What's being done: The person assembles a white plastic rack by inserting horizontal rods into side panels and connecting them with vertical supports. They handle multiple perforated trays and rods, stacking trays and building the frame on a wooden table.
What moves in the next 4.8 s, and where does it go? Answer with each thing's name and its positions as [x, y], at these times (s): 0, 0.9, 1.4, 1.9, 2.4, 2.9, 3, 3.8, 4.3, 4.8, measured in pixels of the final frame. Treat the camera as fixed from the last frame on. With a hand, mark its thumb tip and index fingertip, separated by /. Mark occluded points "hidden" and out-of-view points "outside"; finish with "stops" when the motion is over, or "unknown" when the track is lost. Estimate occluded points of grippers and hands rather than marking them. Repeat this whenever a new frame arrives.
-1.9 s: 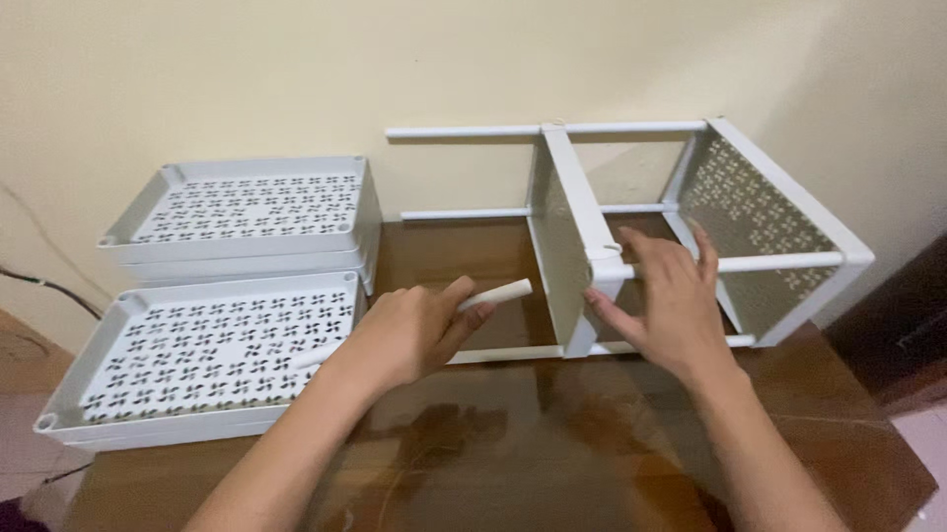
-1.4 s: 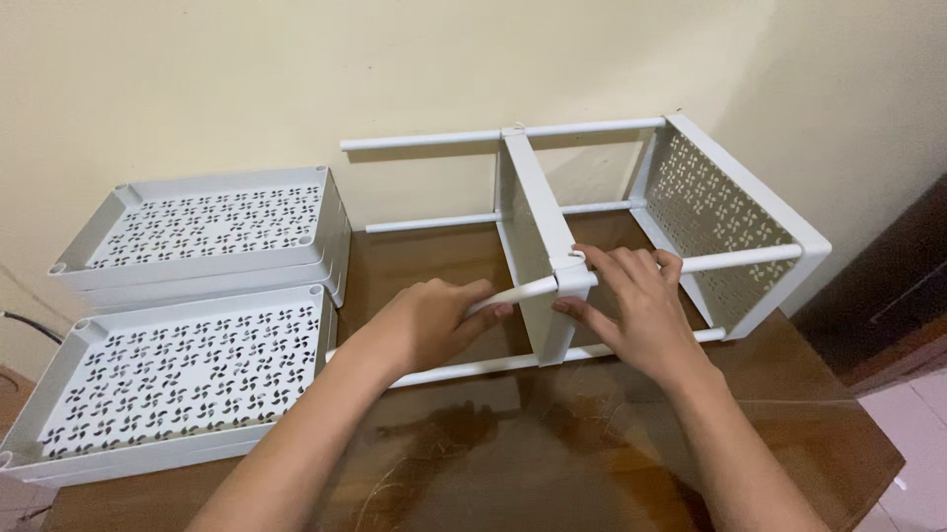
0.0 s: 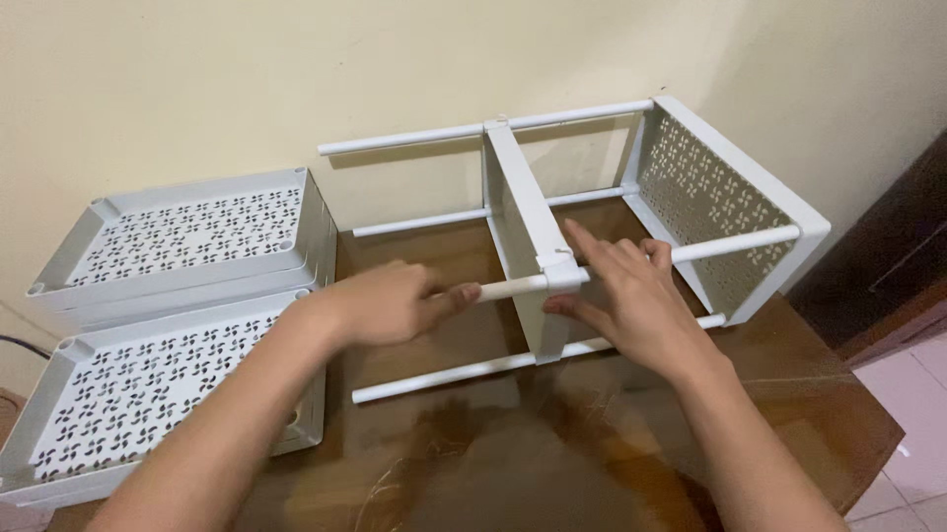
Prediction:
white plastic rack frame: [547, 236] [550, 238] [546, 236] [546, 239] [541, 230] [544, 232] [543, 234] [542, 238] [548, 243] [554, 206]
white plastic rod: [426, 303] [429, 305] [425, 304] [423, 305] [420, 301] [423, 299] [422, 301] [421, 305] [420, 310] [440, 349]
left hand: [476, 299]/[433, 329] [475, 301]/[450, 319] [471, 307]/[432, 316] [470, 301]/[408, 349] [471, 308]/[416, 313] [470, 304]/[418, 311] [469, 304]/[419, 311] [453, 313]/[418, 322] [449, 319]/[421, 308] [462, 357]/[430, 346]
right hand: [552, 317]/[566, 231] [560, 314]/[542, 244] [556, 309]/[549, 255] [556, 313]/[563, 243] [555, 311]/[558, 240] [556, 302]/[546, 247] [558, 305]/[547, 251] [574, 306]/[565, 248] [555, 328]/[566, 246] [578, 342]/[590, 284]

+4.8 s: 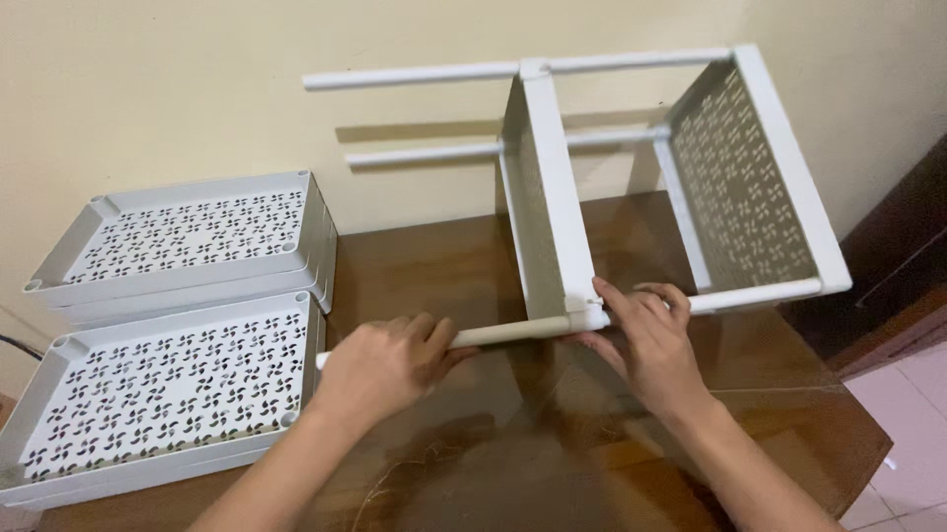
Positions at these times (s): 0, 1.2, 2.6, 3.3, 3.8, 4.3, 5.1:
white plastic rack frame: [567, 199] [589, 183] [583, 208] [583, 208] [583, 208] [583, 208] [590, 202]
white plastic rod: [447, 341] [461, 328] [473, 360] stops
white perforated tray: [163, 387] [163, 387] [109, 409] [140, 358] [82, 336] [32, 221] [251, 253]
left hand: [467, 351]/[435, 339] [463, 339]/[461, 317] [234, 373]/[230, 357] [315, 457]/[305, 362] [272, 393]/[276, 338] [247, 322]/[212, 259] [319, 265]/[328, 241]
right hand: [583, 339]/[597, 280] [546, 285]/[582, 236] [290, 457]/[289, 421] [384, 425]/[371, 406] [349, 396]/[323, 343] [457, 301]/[458, 287] [546, 168]/[538, 146]

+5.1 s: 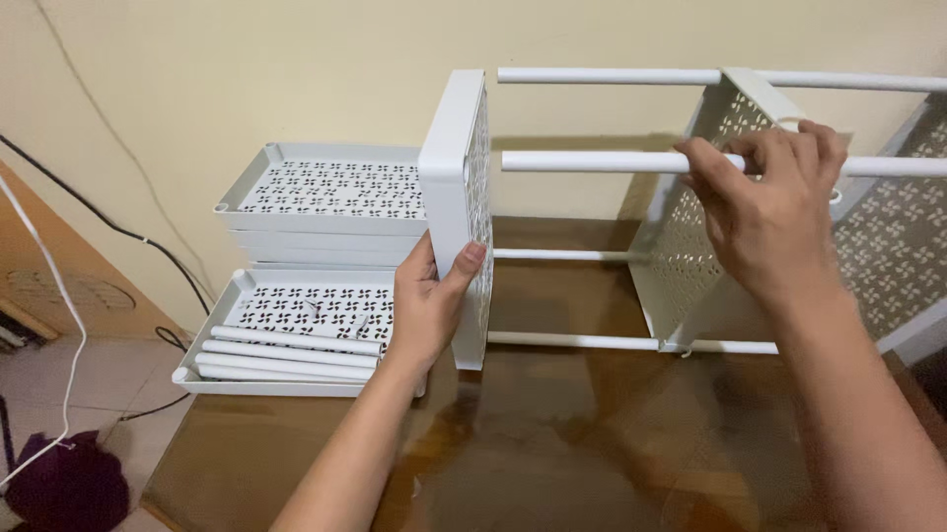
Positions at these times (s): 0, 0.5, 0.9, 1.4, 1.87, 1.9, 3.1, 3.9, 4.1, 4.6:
white plastic rack frame: [725, 222] [751, 231] [752, 228] [751, 222] [749, 223] [749, 221] [763, 229] [778, 196] [762, 192] [764, 220]
white plastic rod: [571, 341] [571, 341] [571, 341] [571, 341] [571, 341] [571, 341] [571, 341] [594, 326] [592, 305] [585, 256]
white perforated tray: [462, 219] [497, 225] [505, 225] [509, 223] [510, 220] [510, 219] [493, 228] [511, 203] [505, 191] [498, 222]
left hand: [477, 243]/[476, 224] [522, 261]/[517, 261] [536, 259]/[531, 241] [542, 265]/[535, 254] [542, 298]/[529, 265] [541, 297]/[528, 270] [485, 161]/[477, 108] [505, 213]/[489, 127] [518, 261]/[480, 158] [540, 182]/[477, 102]
right hand: [688, 183]/[685, 163] [735, 202]/[731, 181] [674, 204]/[672, 168] [626, 206]/[616, 167] [621, 208]/[626, 169] [621, 209]/[628, 170] [592, 205]/[591, 180] [620, 248]/[624, 222] [608, 294]/[605, 263] [603, 343]/[598, 301]

